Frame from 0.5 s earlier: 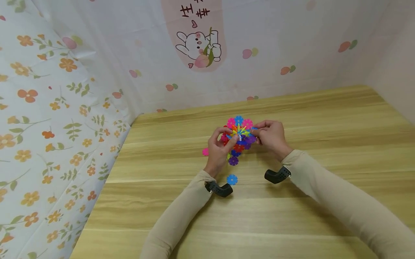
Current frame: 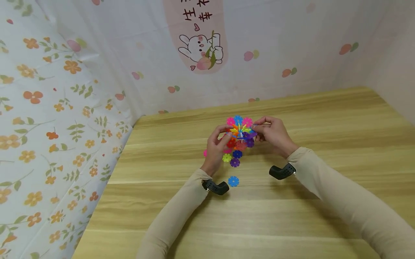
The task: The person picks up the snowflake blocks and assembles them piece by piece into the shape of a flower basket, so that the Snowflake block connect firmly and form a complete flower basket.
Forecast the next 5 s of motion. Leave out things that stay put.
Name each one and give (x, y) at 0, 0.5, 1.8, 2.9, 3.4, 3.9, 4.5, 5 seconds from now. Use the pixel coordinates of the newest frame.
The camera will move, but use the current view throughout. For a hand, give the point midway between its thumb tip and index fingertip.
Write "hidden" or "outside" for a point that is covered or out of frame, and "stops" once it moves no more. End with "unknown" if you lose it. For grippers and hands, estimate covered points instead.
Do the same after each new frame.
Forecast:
multicolored snowflake block basket assembly: (240, 133) (241, 132) (237, 135) (251, 137) (253, 135) (267, 128) (282, 118) (286, 115)
left hand: (234, 129) (239, 126) (241, 132) (247, 131) (247, 125) (266, 121) (279, 109) (281, 108)
right hand: (255, 125) (254, 123) (251, 125) (260, 126) (263, 123) (274, 121) (291, 112) (298, 109)

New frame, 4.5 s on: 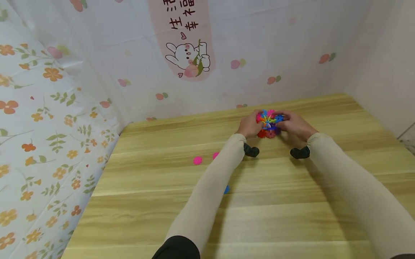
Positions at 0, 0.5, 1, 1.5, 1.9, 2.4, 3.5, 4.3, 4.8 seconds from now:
pink snowflake block: (198, 160) (198, 160) (198, 160) (198, 160) (195, 161) (205, 165) (214, 148) (216, 142) (216, 145)
light blue snowflake block: (232, 153) (232, 153) (232, 153) (232, 153) (230, 150) (231, 151) (221, 145) (217, 142) (217, 146)
left hand: (266, 115) (268, 114) (236, 120) (194, 156) (196, 164) (205, 164) (217, 146) (220, 140) (221, 143)

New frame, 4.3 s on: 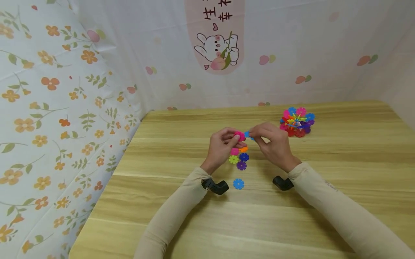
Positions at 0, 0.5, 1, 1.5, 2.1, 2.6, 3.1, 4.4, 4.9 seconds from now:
blue snowflake block: (253, 138) (253, 138) (254, 137) (254, 136) (259, 140) (255, 133) (254, 136) (261, 135) hidden
left hand: (243, 135) (245, 138) (246, 135) (243, 132) (245, 134) (247, 133) (249, 136) (251, 137) (252, 139)
right hand: (252, 135) (253, 141) (253, 138) (256, 137) (260, 142) (256, 134) (256, 137) (262, 136) (255, 143)

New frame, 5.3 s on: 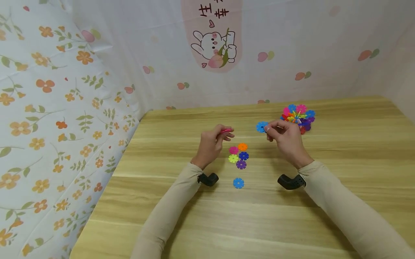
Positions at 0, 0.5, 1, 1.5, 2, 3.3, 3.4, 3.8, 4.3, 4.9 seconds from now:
pink snowflake block: (226, 131) (241, 131) (242, 137) (240, 137) (241, 144) (240, 140) (240, 139) (238, 138) stops
light blue snowflake block: (262, 127) (252, 133) (252, 138) (249, 139) (249, 144) (249, 140) (248, 140) (246, 138) stops
blue snowflake block: hidden hidden hidden hidden hidden (252, 149) (252, 150) (248, 145) (250, 147) (254, 139)
left hand: (237, 133) (247, 133) (247, 139) (246, 141) (242, 146) (243, 143) (243, 142) (245, 139) (251, 142) (248, 140)
right hand: (263, 131) (258, 134) (256, 138) (254, 139) (253, 142) (253, 143) (252, 144) (249, 142) (251, 146) (258, 139)

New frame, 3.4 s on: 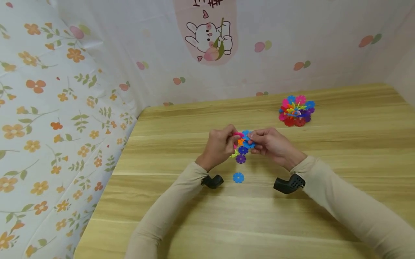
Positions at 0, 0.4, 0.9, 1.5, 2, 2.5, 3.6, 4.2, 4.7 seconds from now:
pink snowflake block: (238, 135) (236, 133) (235, 136) (233, 134) (233, 136) (233, 136) (224, 139) (228, 142) (224, 140)
blue snowflake block: (250, 145) (247, 140) (249, 142) (252, 133) (250, 135) (249, 134) (238, 135) (237, 131) (233, 130)
right hand: (250, 138) (248, 137) (250, 140) (257, 133) (255, 135) (254, 134) (247, 146) (246, 151) (250, 151)

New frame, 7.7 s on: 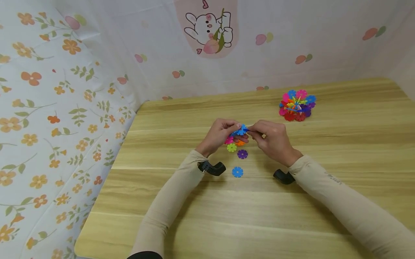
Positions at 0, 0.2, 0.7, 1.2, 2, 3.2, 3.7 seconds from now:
blue snowflake block: (241, 129) (241, 130) (235, 125) (234, 128) (236, 129) (239, 131) (231, 129)
dark blue snowflake block: (249, 130) (248, 130) (243, 125) (242, 129) (244, 129) (245, 130) (237, 129)
purple snowflake block: (243, 154) (243, 154) (241, 153) (246, 147) (253, 127) (251, 131) (243, 129)
right hand: (251, 131) (250, 132) (246, 154) (248, 151) (255, 128) (255, 132) (249, 136)

